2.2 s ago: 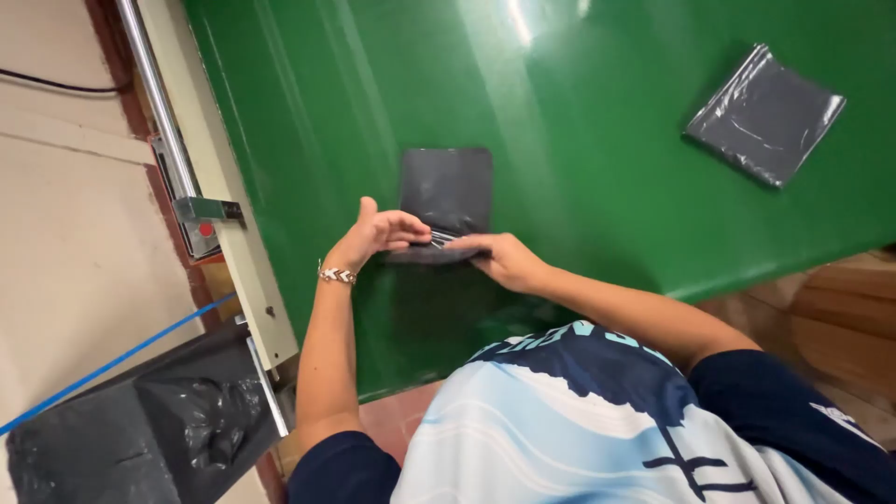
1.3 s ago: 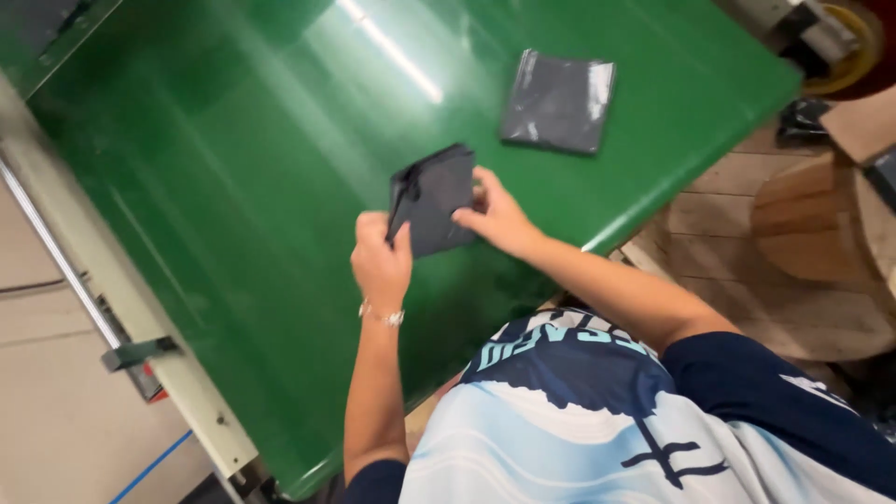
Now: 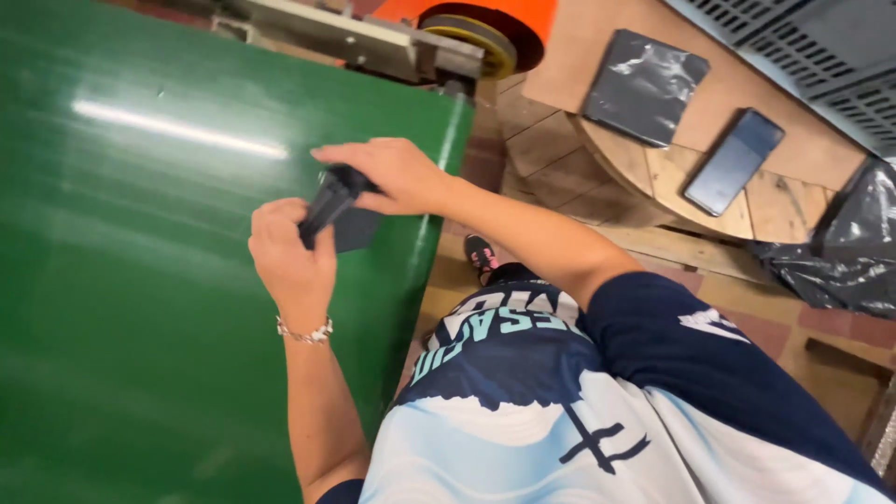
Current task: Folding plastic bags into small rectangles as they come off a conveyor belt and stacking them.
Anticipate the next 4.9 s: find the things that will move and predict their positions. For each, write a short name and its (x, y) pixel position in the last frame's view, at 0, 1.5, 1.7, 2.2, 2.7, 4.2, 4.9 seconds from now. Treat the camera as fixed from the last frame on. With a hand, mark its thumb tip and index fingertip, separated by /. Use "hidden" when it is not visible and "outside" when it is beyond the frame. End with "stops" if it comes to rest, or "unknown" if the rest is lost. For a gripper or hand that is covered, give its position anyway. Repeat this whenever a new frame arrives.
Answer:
black plastic bag: (340, 209) (645, 76) (649, 75) (610, 125) stops
left hand: (324, 211)/(306, 217) (422, 270)/(417, 262) (423, 289)/(417, 282) (373, 395)/(369, 402) outside outside (309, 486)/(307, 498)
right hand: (353, 202)/(321, 153) (586, 82)/(618, 31) (587, 86)/(621, 34) (595, 64)/(610, 53) (327, 340)/(323, 326) (330, 357)/(322, 336) (329, 307)/(318, 289)

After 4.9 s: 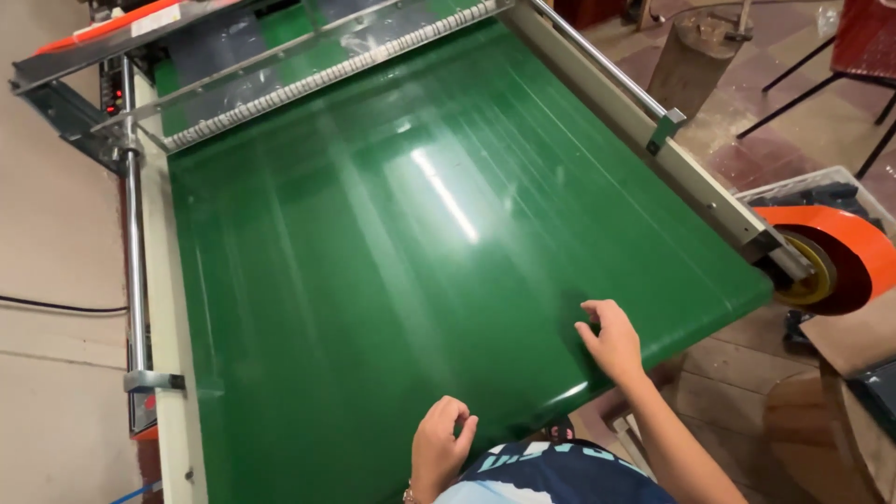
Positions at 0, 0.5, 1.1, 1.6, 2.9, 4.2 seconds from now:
black plastic bag: (376, 57) (376, 57) (376, 57) (530, 251) (520, 285) (523, 287)
left hand: (471, 419)/(463, 425) (550, 402)/(538, 397) (575, 414)/(573, 370) (584, 408)/(579, 370) (452, 250)/(447, 248) (420, 296)/(462, 293)
right hand: (581, 325)/(584, 309) (624, 308)/(633, 284) (624, 274)/(650, 253) (651, 326)/(677, 328) (563, 213)/(567, 204) (594, 286)/(590, 287)

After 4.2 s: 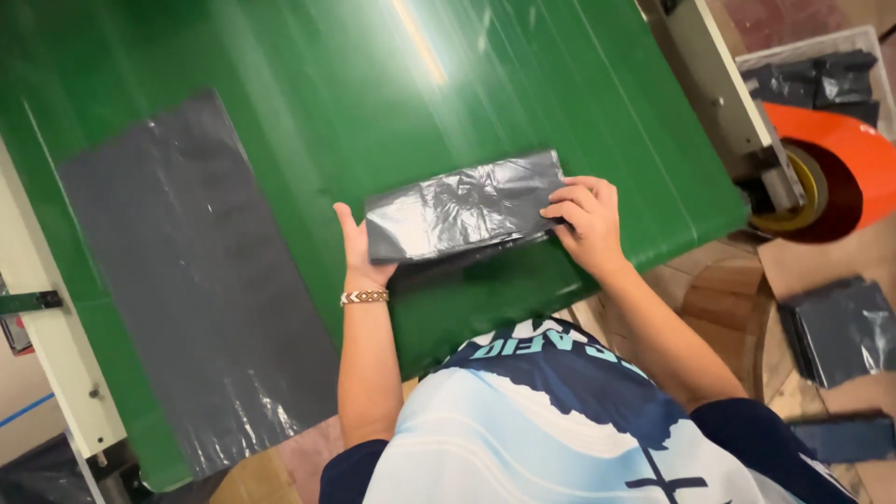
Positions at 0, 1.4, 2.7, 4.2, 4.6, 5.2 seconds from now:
black plastic bag: (463, 211) (497, 233) (518, 219) stops
black plastic bag: (196, 287) (196, 287) (201, 319) (215, 200) (186, 230) (183, 244)
left hand: (341, 204)/(394, 200) (473, 301)/(465, 301) (296, 442)/(251, 410) (113, 175)/(80, 167) (4, 226)/(94, 208) (157, 314)/(132, 300)
right hand: (551, 212)/(545, 215) (467, 306)/(458, 284) (361, 414)/(297, 410) (214, 123)/(222, 102) (188, 186)/(183, 188) (250, 241)/(236, 241)

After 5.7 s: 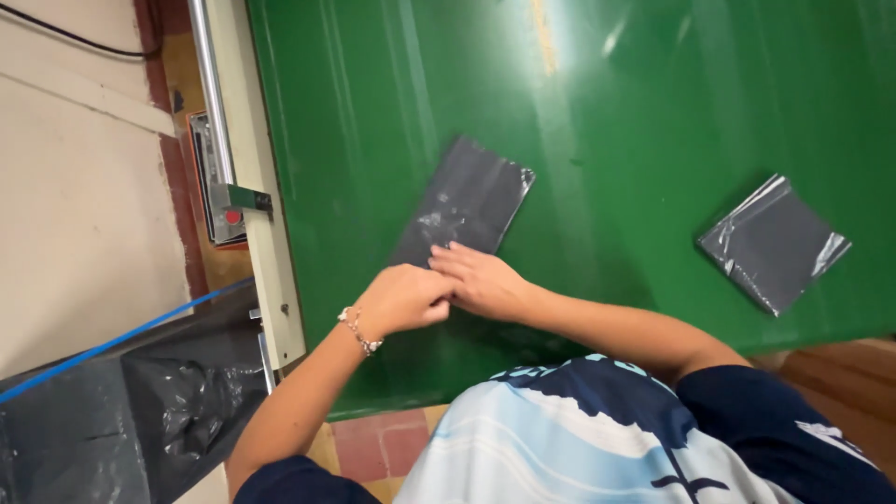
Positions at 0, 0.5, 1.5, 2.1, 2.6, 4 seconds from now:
black plastic bag: (773, 244) (773, 244) (810, 247) hidden hidden hidden
black plastic bag: (463, 207) (477, 218) (741, 235) (744, 235) (731, 233) outside
left hand: (446, 305)/(444, 298) (443, 215)/(431, 228) (736, 215)/(715, 208) (765, 212)/(740, 206) (761, 215)/(731, 197) outside
right hand: (442, 294)/(436, 276) (505, 233)/(499, 240) (821, 273)/(888, 240) (828, 270)/(876, 240) (814, 272)/(876, 241) outside

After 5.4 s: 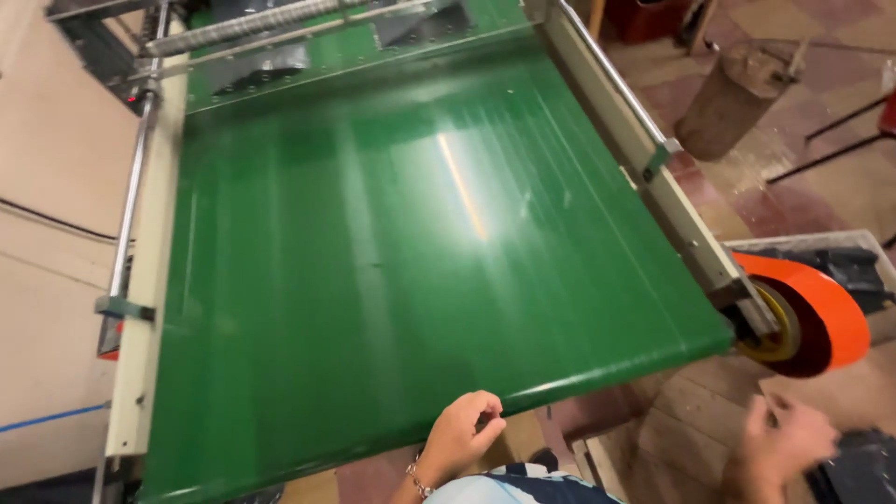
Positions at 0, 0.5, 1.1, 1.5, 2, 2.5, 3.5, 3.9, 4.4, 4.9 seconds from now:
black plastic bag: (420, 22) (420, 22) (420, 22) (420, 22) (420, 22) (420, 22) (496, 248) (498, 237) (503, 253) (492, 255)
left hand: (499, 423)/(498, 418) (360, 432)/(360, 431) (312, 424)/(307, 424) (314, 425)/(308, 426) (317, 427)/(312, 429) (383, 427)/(377, 422) (501, 408)/(505, 380) (511, 384)/(505, 361) (448, 334)/(448, 326) (420, 223)/(411, 222)
right hand: (763, 398)/(775, 395) (480, 342)/(483, 333) (440, 348)/(447, 326) (447, 357)/(452, 335) (456, 365)/(467, 371) (506, 357)/(511, 349) (597, 349)/(635, 346) (603, 304)/(620, 271) (600, 312)/(590, 293) (535, 209)/(544, 206)

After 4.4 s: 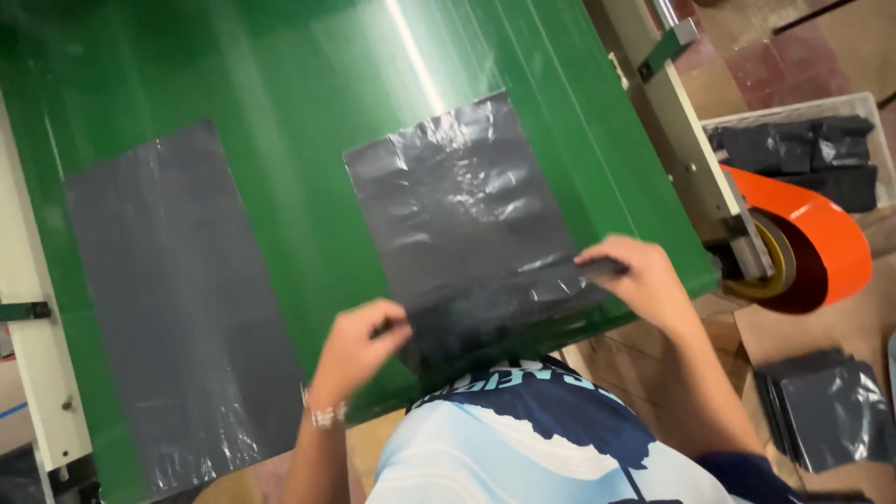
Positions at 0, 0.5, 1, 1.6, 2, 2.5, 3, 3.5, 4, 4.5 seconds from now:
black plastic bag: (469, 231) (458, 203) (454, 197) (454, 236) (460, 241) (461, 240) (472, 246) (506, 250) stops
left hand: (409, 331)/(407, 322) (361, 162)/(350, 159) (435, 180)/(416, 167) (328, 219)/(384, 210) (365, 248)/(347, 233) (456, 280)/(421, 230) (442, 321)/(432, 313) (473, 237)/(456, 245) (442, 279)/(411, 271) (249, 472)/(210, 430)
right hand: (589, 282)/(578, 263) (509, 126)/(520, 119) (494, 133)/(505, 102) (534, 227)/(528, 229) (544, 250)/(538, 244) (459, 259)/(471, 203) (445, 323)/(434, 292) (528, 265)/(517, 256) (513, 315)/(519, 312) (325, 442)/(259, 431)

